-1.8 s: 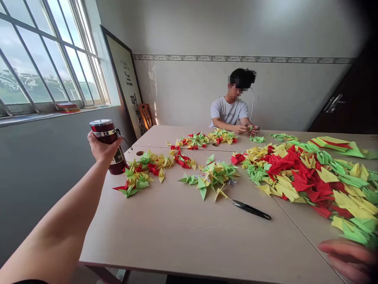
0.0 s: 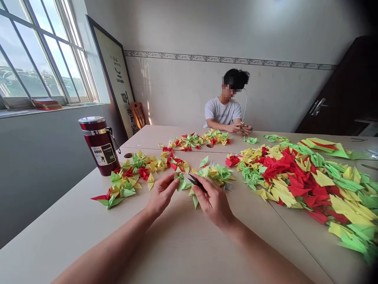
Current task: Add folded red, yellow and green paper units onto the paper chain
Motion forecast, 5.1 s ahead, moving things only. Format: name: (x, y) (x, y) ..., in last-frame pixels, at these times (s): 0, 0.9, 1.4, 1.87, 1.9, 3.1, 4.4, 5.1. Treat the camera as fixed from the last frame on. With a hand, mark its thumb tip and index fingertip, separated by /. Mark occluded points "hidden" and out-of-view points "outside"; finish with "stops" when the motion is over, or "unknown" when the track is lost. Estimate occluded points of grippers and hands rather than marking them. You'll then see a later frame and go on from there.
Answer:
green folded paper unit: (181, 181) (183, 182) (176, 179) (179, 182) (179, 182) (172, 175) hidden hidden
yellow folded paper unit: hidden (151, 181) (151, 181) (151, 181) (151, 181) (163, 168) (182, 185) (180, 183)
left hand: (180, 180)/(183, 176) (185, 187)/(188, 186) (178, 180)/(176, 178) (181, 182)/(179, 182) (181, 182)/(179, 182) (164, 173)/(163, 173) (181, 184)/(179, 183) (177, 185)/(180, 175)
right hand: (195, 188)/(190, 176) (193, 191)/(187, 185) (194, 188)/(189, 180) (193, 190)/(188, 183) (193, 190)/(188, 183) (195, 187)/(195, 180) (193, 190)/(188, 187) (193, 190)/(188, 186)

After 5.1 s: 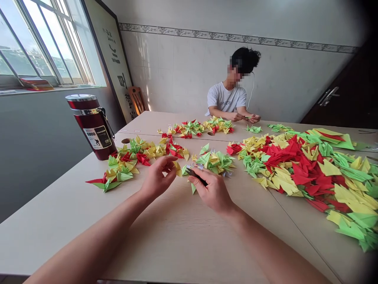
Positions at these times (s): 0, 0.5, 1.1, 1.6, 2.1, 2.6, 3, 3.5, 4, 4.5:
black thread snips: (197, 176) (195, 178) (206, 167) (206, 167) (201, 171) stops
yellow folded paper unit: (178, 168) (185, 173) (183, 180) (183, 180) (183, 180) hidden hidden hidden hidden hidden
red folded paper unit: (176, 151) (176, 151) (176, 151) (177, 150) (180, 154) (191, 163) stops
left hand: (176, 170)/(178, 160) (182, 174)/(184, 166) (169, 163)/(171, 150) (177, 154)/(179, 148) (179, 158)/(179, 152) (193, 165)/(191, 162) (193, 167)/(192, 163) stops
right hand: (191, 175)/(186, 171) (190, 178)/(187, 179) (199, 167)/(198, 166) (199, 167)/(198, 165) (195, 171)/(192, 164) (196, 171)/(192, 166) stops

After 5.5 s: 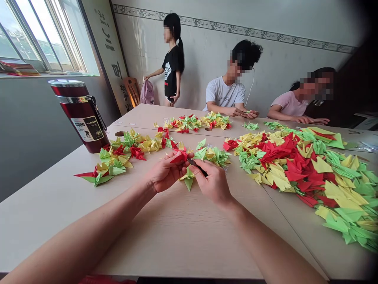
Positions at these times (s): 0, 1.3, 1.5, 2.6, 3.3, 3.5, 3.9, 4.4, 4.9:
red folded paper unit: (181, 158) (180, 172) stops
yellow folded paper unit: hidden hidden hidden (148, 140) (179, 146) (184, 150) (186, 150) (184, 150) (181, 155)
left hand: (184, 155)/(184, 155) (152, 152)/(155, 144) (147, 153)/(151, 152) (145, 144)/(149, 143) (179, 153)/(174, 152) (184, 158)/(178, 156) (187, 160)/(181, 158) (185, 158)/(179, 155) (173, 160)/(180, 162)
right hand: (192, 165)/(188, 162) (195, 162)/(194, 159) (195, 161)/(194, 158) (191, 165)/(190, 162) (192, 165)/(189, 160) (191, 165)/(188, 163) (193, 164)/(190, 162) (194, 163)/(189, 163) (194, 162)/(191, 159)

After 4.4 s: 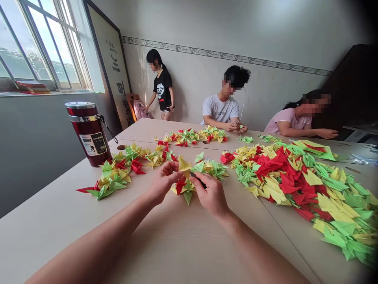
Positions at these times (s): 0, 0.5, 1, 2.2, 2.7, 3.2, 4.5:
yellow folded paper unit: (184, 165) (181, 170) (183, 176) (172, 180) (172, 180) (172, 180) hidden
red folded paper unit: (137, 167) (137, 167) (137, 167) hidden (141, 160) (158, 160) (180, 169)
left hand: (185, 172)/(179, 169) (174, 174)/(180, 176) (181, 173)/(180, 171) (154, 165)/(155, 161) (139, 169)/(139, 169) (158, 158)/(157, 155) (182, 169)/(180, 165)

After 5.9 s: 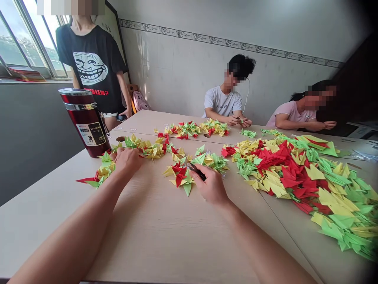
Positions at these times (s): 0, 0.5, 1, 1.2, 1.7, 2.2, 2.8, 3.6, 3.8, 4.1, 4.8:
red folded paper unit: hidden (178, 160) (184, 163) (184, 164) (179, 156) (183, 163) (180, 174) stops
yellow folded paper unit: hidden hidden hidden hidden hidden hidden hidden (149, 153) (155, 150) (181, 163) (184, 164)
left hand: (139, 158)/(139, 158) (181, 163)/(182, 162) (186, 170)/(186, 170) (186, 171)/(186, 170) (179, 158)/(178, 158) (184, 162)/(184, 164) (160, 153)/(161, 148) (147, 156)/(149, 156) (153, 150)/(153, 147) (182, 161)/(180, 156) (184, 165)/(183, 158)

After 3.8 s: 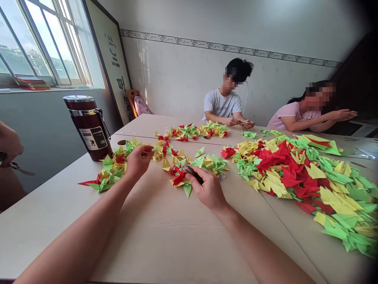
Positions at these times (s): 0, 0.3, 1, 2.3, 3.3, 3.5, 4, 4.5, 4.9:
black thread snips: (194, 174) (195, 174) (197, 172) (197, 173) (199, 172) (197, 173) (196, 174) (202, 176) (202, 174)
yellow folded paper unit: (155, 153) (180, 164) (183, 165) (185, 165) (187, 178) hidden hidden hidden hidden
small yellow folded paper unit: hidden hidden hidden hidden hidden (160, 151) (154, 155) (190, 166) (193, 167)
left hand: (153, 153)/(154, 150) (181, 163)/(180, 158) (184, 167)/(183, 159) (185, 167)/(182, 166) (158, 156)/(160, 150) (156, 159)/(159, 146) (157, 156)/(157, 152) (192, 169)/(188, 164) (193, 171)/(193, 166)

